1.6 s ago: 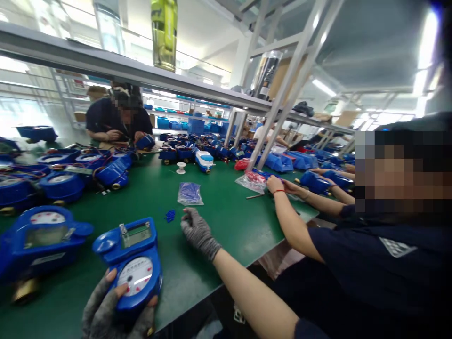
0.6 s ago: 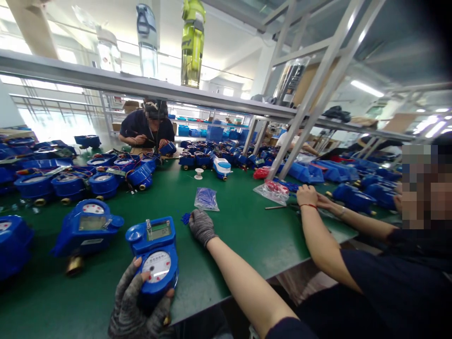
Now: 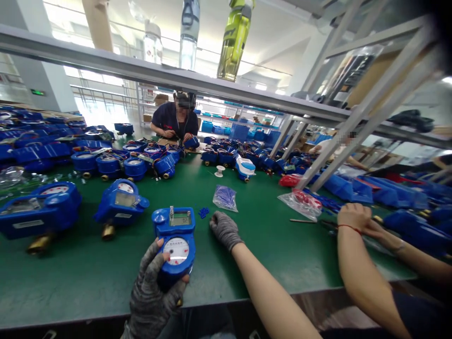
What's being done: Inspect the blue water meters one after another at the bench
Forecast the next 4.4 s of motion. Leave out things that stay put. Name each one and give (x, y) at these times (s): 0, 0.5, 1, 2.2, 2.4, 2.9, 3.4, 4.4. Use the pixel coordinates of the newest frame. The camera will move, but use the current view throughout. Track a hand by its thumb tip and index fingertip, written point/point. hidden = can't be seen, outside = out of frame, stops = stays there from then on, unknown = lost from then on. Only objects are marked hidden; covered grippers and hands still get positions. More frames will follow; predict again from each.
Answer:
blue water meter: (176, 243) (174, 242) (170, 245) (170, 226) (177, 239) (174, 239) (180, 237) (178, 235)
left hand: (179, 270)/(168, 254) (180, 270)/(157, 245) (182, 270)/(158, 241) (176, 270)/(156, 245) (182, 268)/(159, 242) (181, 262)/(156, 238) (184, 261)/(162, 236) (178, 258)/(160, 231)
right hand: (214, 220)/(213, 221) (214, 221)/(212, 223) (165, 237)/(166, 238) (158, 247)/(159, 246) (192, 220)/(188, 215) (208, 217)/(208, 216) stops

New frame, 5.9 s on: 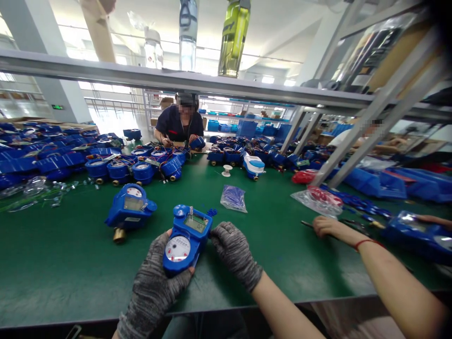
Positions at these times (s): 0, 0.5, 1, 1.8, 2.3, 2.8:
blue water meter: (186, 238) (186, 239) (187, 238) (181, 242) (185, 246) (192, 247)
left hand: (187, 262)/(169, 233) (187, 262)/(170, 232) (184, 262)/(168, 232) (171, 262)/(162, 232) (171, 242)/(170, 225) (178, 221)/(182, 215)
right hand: (214, 236)/(210, 236) (215, 239)/(209, 237) (207, 232)/(210, 244) (215, 214)/(214, 214) (221, 223)/(219, 223) (220, 233)/(217, 234)

